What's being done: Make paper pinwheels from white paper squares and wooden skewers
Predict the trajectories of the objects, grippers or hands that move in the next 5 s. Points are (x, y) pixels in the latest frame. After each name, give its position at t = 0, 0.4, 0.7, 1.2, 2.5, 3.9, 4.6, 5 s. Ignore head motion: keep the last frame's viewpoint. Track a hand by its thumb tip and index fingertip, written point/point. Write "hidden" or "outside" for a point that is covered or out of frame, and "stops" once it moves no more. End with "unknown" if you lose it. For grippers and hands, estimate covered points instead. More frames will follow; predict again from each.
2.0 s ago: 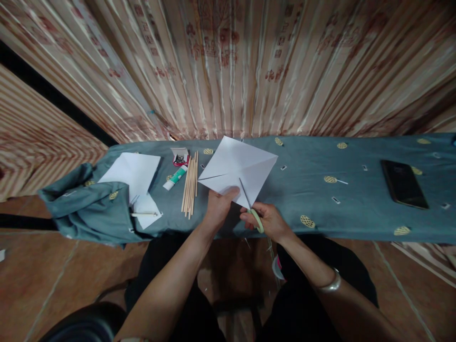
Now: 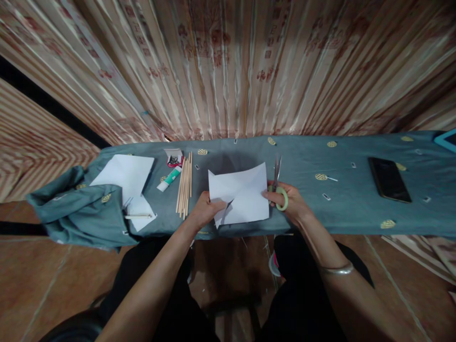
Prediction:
white paper square with diagonal slits: (239, 193) (253, 168) (232, 171) (216, 164) (219, 166) (226, 170) (230, 173) (230, 173)
green-handled scissors: (276, 184) (288, 179) (269, 182) (247, 211) (246, 209) stops
left hand: (227, 204)/(226, 202) (223, 183)/(232, 188) (235, 187)/(227, 174) (223, 179)/(212, 166) (225, 182)/(212, 166) (230, 187)/(222, 174) (232, 190)/(227, 179) (233, 191)/(227, 179)
right hand: (261, 194)/(263, 188) (269, 181)/(273, 177) (253, 184)/(255, 185) (238, 221)/(238, 226) (236, 222)/(238, 224) (235, 220)/(239, 221) stops

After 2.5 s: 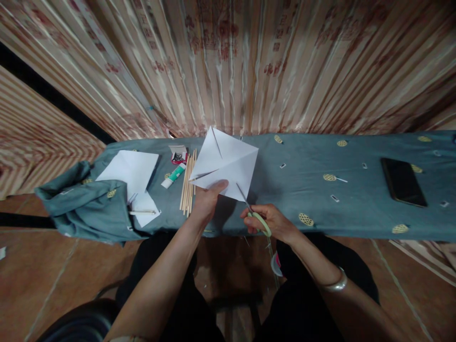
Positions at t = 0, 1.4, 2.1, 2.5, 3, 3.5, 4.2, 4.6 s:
white paper square with diagonal slits: (224, 163) (231, 168) (236, 171) (236, 171) (235, 172) (221, 172) (252, 185) (239, 182)
green-handled scissors: (251, 209) (252, 209) (253, 208) (253, 207) (253, 207) (279, 205) (287, 186) (270, 186)
left hand: (230, 180)/(217, 164) (235, 185)/(227, 172) (237, 189)/(232, 178) (238, 189)/(232, 177) (238, 190)/(233, 179) (222, 187)/(215, 178) (227, 185)/(240, 188) (250, 196)/(244, 190)
right hand: (241, 221)/(242, 223) (240, 220)/(244, 220) (240, 217)/(246, 217) (239, 217)/(245, 217) (238, 216)/(246, 220) (270, 210)/(269, 212) (268, 194)/(271, 187) (252, 193)/(256, 188)

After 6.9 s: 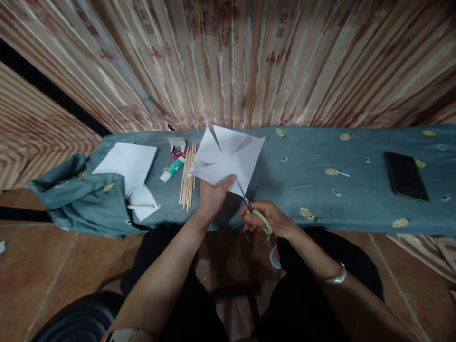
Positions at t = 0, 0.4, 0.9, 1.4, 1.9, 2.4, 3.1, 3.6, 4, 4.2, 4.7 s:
white paper square with diagonal slits: (226, 159) (225, 157) (224, 158) (226, 161) (226, 163) (232, 164) (236, 168) (238, 169) (238, 169) (237, 168) (229, 162)
green-handled scissors: (251, 208) (251, 208) (250, 207) (252, 206) (253, 206) (253, 205) (256, 203) (257, 203) (257, 203) (256, 202) (282, 198)
left hand: (237, 175)/(221, 160) (236, 175)/(221, 161) (235, 174)/(220, 159) (236, 177)/(225, 164) (237, 178)/(226, 165) (240, 182)/(231, 172) (245, 187)/(237, 181) (245, 189)/(238, 182) (245, 189)/(238, 182) (245, 189)/(238, 182) (239, 179)/(230, 169)
right hand: (240, 219)/(242, 221) (240, 218)/(241, 221) (239, 219)/(243, 220) (240, 219)/(244, 218) (241, 217)/(245, 218) (241, 215)/(244, 214) (241, 213)/(245, 210) (241, 212)/(248, 214) (242, 212)/(249, 214) (241, 212)/(248, 214) (272, 206)/(278, 196)

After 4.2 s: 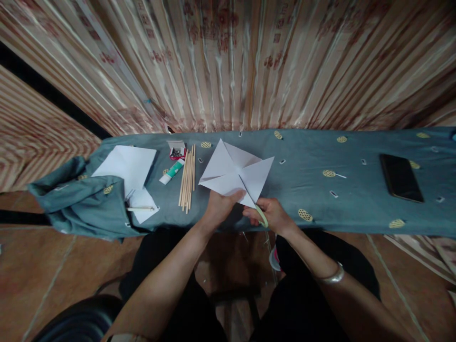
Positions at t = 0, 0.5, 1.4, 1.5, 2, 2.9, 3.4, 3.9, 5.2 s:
white paper square with diagonal slits: (236, 170) (228, 165) (241, 178) stops
green-handled scissors: (255, 204) (281, 200) (293, 177) stops
green and white glue stick: (175, 170) (175, 170) (175, 170) (175, 170) (175, 170) (172, 171) (175, 166) (260, 174) (261, 152)
white glue stick cap: (165, 180) (165, 180) (165, 180) (165, 180) (165, 180) (166, 180) (167, 179) (247, 180) (201, 176)
left hand: (244, 191)/(237, 184) (237, 181)/(229, 171) (244, 202)/(242, 185) (244, 202)/(242, 185) (244, 204)/(242, 185) (171, 185)/(162, 171) (176, 176)/(175, 169) (223, 182)/(222, 177) (250, 204)/(250, 185)
right hand: (240, 214)/(247, 216) (271, 208)/(276, 198) (297, 184)/(302, 180) (299, 183)/(301, 180) (240, 177)/(243, 166) (243, 175)/(243, 165) (241, 174)/(242, 165) (261, 163)/(255, 172) (252, 149)/(253, 154)

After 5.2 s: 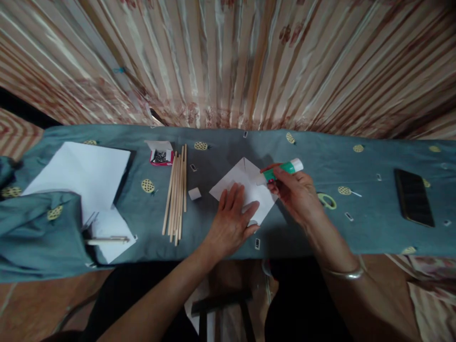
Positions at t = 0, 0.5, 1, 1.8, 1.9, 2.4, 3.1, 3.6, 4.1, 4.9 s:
green and white glue stick: (281, 171) (267, 180) (265, 180) (262, 180) (261, 180) (260, 184) (264, 186) (266, 185) (267, 182) (261, 177)
right hand: (273, 169)/(269, 172) (256, 181)/(257, 181) (252, 182)/(255, 182) (248, 185)/(251, 181) (247, 185)/(250, 181) (246, 189)/(249, 185) (248, 191)/(252, 187) (251, 191)/(255, 188) (252, 187)/(256, 185) (245, 184)/(251, 182)

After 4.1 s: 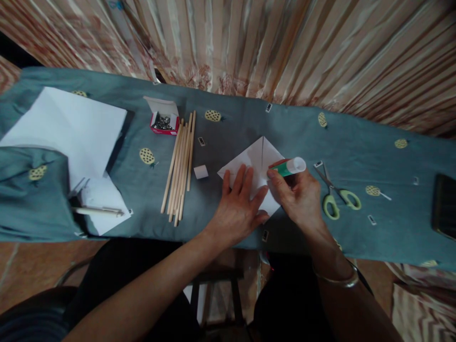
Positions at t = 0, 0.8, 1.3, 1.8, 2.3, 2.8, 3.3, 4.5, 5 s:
green and white glue stick: (288, 168) (280, 162) (275, 166) (287, 167) (300, 169) (269, 175) (257, 180) (215, 166) (213, 164)
white glue stick cap: (201, 171) (201, 171) (201, 171) (201, 171) (203, 172) (213, 173) (224, 176) (204, 184) (200, 181)
left hand: (266, 218)/(266, 189) (266, 217)/(265, 189) (267, 217)/(267, 187) (265, 217)/(266, 189) (218, 175)/(216, 153) (212, 179)/(216, 170) (223, 184)/(229, 171) (223, 191)/(219, 168) (250, 204)/(252, 201)
right hand: (270, 171)/(273, 170) (262, 166)/(267, 165) (257, 171)/(263, 168) unknown

